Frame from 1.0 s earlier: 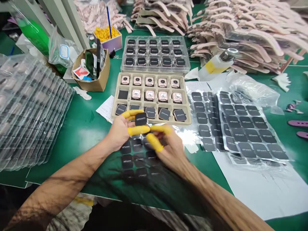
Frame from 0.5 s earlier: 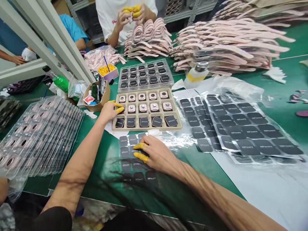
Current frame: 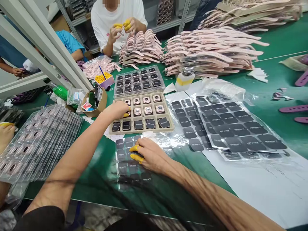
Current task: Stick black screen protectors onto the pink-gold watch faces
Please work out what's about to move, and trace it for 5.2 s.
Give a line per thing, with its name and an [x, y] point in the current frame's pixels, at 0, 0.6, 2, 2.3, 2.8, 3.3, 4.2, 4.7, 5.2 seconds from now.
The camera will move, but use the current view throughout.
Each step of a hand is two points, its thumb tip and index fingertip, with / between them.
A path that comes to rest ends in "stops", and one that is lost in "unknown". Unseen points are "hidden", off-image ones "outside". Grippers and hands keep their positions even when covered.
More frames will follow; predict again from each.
pink-gold watch face: [127, 113] [133, 139] [132, 142] [133, 141] [135, 141] [133, 143] [136, 144] [122, 128] [122, 111]
white wiping cloth: [148, 135] hidden [137, 137] [138, 136] [150, 142] [150, 142] [150, 142] [150, 142] hidden
clear sheet of black screen protectors: [132, 163] [132, 163] [132, 163] [132, 163] [132, 172] [131, 168] stops
black screen protector: hidden hidden [144, 177] [144, 177] [144, 179] [142, 183] [138, 145] [123, 129] [122, 111]
left hand: [125, 114]/[126, 114] [140, 144]/[136, 135] [140, 152]/[139, 140] [142, 154]/[139, 140] [143, 153]/[140, 138] [142, 153]/[139, 139] [142, 155]/[144, 143] [133, 136]/[129, 125] [127, 111]/[124, 110]

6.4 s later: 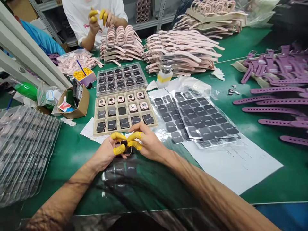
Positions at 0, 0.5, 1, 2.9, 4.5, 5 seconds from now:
pink-gold watch face: [126, 146] [124, 138] [128, 141] [128, 139] [128, 141] [116, 116]
white wiping cloth: hidden [134, 138] [130, 137] [137, 122] stops
black screen protector: [121, 183] [121, 183] [121, 183] hidden [127, 141] [116, 116]
left hand: [129, 146]/[125, 141] [129, 148]/[123, 132] [129, 152]/[128, 137] [129, 149]/[127, 135] [131, 150]/[128, 136] [122, 121]/[116, 111]
right hand: [129, 142]/[127, 142] [138, 139]/[138, 134] [127, 140]/[125, 141] unknown

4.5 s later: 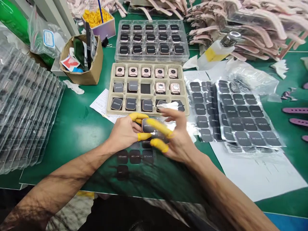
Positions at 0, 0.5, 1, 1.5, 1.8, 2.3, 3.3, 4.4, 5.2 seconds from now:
pink-gold watch face: [148, 126] [140, 92] [144, 90] [146, 88] stops
pink-gold watch face: [160, 87] [160, 87] [162, 87] [156, 122] [157, 130] [151, 123] [147, 122] [150, 124] [153, 128]
white wiping cloth: [168, 107] [168, 107] [158, 108] [171, 140] [174, 138] [161, 135] [170, 113] stops
clear sheet of black screen protectors: [135, 157] [135, 157] [135, 157] [135, 157] [135, 157] [135, 157] [137, 161] [141, 155] [141, 155]
black screen protector: [148, 126] [141, 92] [144, 90] [146, 88] stops
black screen protector: [122, 171] [122, 171] [122, 171] [122, 171] [122, 171] [122, 171] hidden [184, 181] [154, 128]
left hand: [153, 138]/[147, 120] [150, 100]/[142, 84] [154, 87]/[157, 86] [162, 121]/[156, 114] [161, 142]/[158, 123] [158, 137]/[151, 115] [155, 133]/[147, 116] [153, 136]/[150, 118] [154, 138]/[153, 122]
right hand: [149, 136]/[149, 121] [137, 143]/[132, 133] [164, 115]/[160, 115] [170, 123]/[168, 115] [170, 129]/[169, 131] [167, 138]/[167, 137] [138, 178]/[132, 164] [170, 147]/[170, 151] [154, 128]/[159, 123]

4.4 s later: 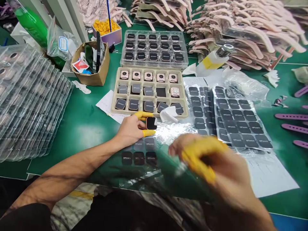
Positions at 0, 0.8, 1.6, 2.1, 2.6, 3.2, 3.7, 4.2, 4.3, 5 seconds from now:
pink-gold watch face: [151, 123] [154, 127] [153, 122] [160, 90] stops
pink-gold watch face: [175, 92] [175, 92] [175, 92] [175, 92] [178, 88] [147, 130] [145, 129] [146, 124] [147, 125] [149, 130]
white wiping cloth: [169, 115] [169, 115] [169, 115] [169, 115] [169, 115] [169, 115] [169, 115] [169, 115] [169, 115] [151, 130]
black screen protector: [180, 169] [155, 127] [153, 122] [160, 90] stops
left hand: [154, 134]/[151, 118] [155, 136]/[154, 121] [160, 136]/[151, 118] [162, 98]/[160, 84] [176, 91]/[179, 89] [158, 144]/[158, 126] [159, 148]/[155, 122] [155, 135]/[146, 119] [157, 135]/[147, 119] [152, 138]/[149, 124]
right hand: [169, 141]/[169, 145] [155, 126]/[159, 123] [162, 125]/[159, 114] [141, 139]/[137, 132] [145, 139]/[139, 139] [157, 135]/[155, 132] [160, 135]/[162, 136] [184, 149]/[180, 144] [179, 139]/[176, 133] [150, 126]/[150, 125]

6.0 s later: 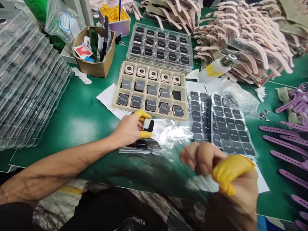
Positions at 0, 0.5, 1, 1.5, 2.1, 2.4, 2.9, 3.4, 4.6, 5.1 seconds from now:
pink-gold watch face: [148, 125] [150, 128] [150, 130] [150, 129] [149, 128] [157, 103] [177, 93] stops
pink-gold watch face: [177, 80] [177, 80] [177, 80] [177, 80] [177, 80] [177, 80] [179, 76] [163, 101] [145, 123] [143, 127]
white wiping cloth: [162, 126] hidden hidden hidden hidden hidden hidden [161, 128] [146, 122] [143, 128]
black screen protector: [154, 144] [153, 129] [151, 129] [151, 129] [149, 128] [157, 103] [177, 93] stops
left hand: [152, 136]/[150, 121] [154, 138]/[152, 124] [153, 138]/[153, 125] [153, 138]/[152, 125] [153, 139]/[148, 127] [173, 114]/[161, 95] [177, 79]/[177, 79] [182, 98]/[171, 91] [154, 136]/[151, 118] [154, 137]/[151, 121]

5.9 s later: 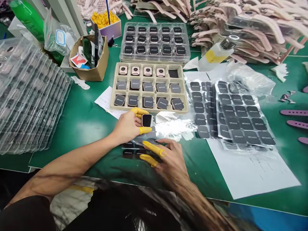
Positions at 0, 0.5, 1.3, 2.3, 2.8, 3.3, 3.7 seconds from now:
pink-gold watch face: [147, 121] [148, 121] [150, 124] [152, 98] [175, 70] stops
pink-gold watch face: [160, 73] [160, 73] [160, 73] [160, 73] [162, 68] [159, 98] [154, 125]
white wiping cloth: [166, 118] [166, 118] [166, 118] [166, 118] [166, 118] [162, 123] [158, 116]
black screen protector: [140, 155] [168, 169] [151, 124] [152, 98] [175, 70] stops
left hand: [153, 132]/[148, 116] [152, 132]/[148, 116] [151, 134]/[150, 122] [163, 107]/[155, 89] [158, 73]/[158, 72] [159, 91]/[158, 92] [159, 119]/[151, 118]
right hand: [144, 155]/[143, 146] [159, 155]/[159, 157] [150, 123]/[155, 120] [136, 143]/[131, 135] unknown

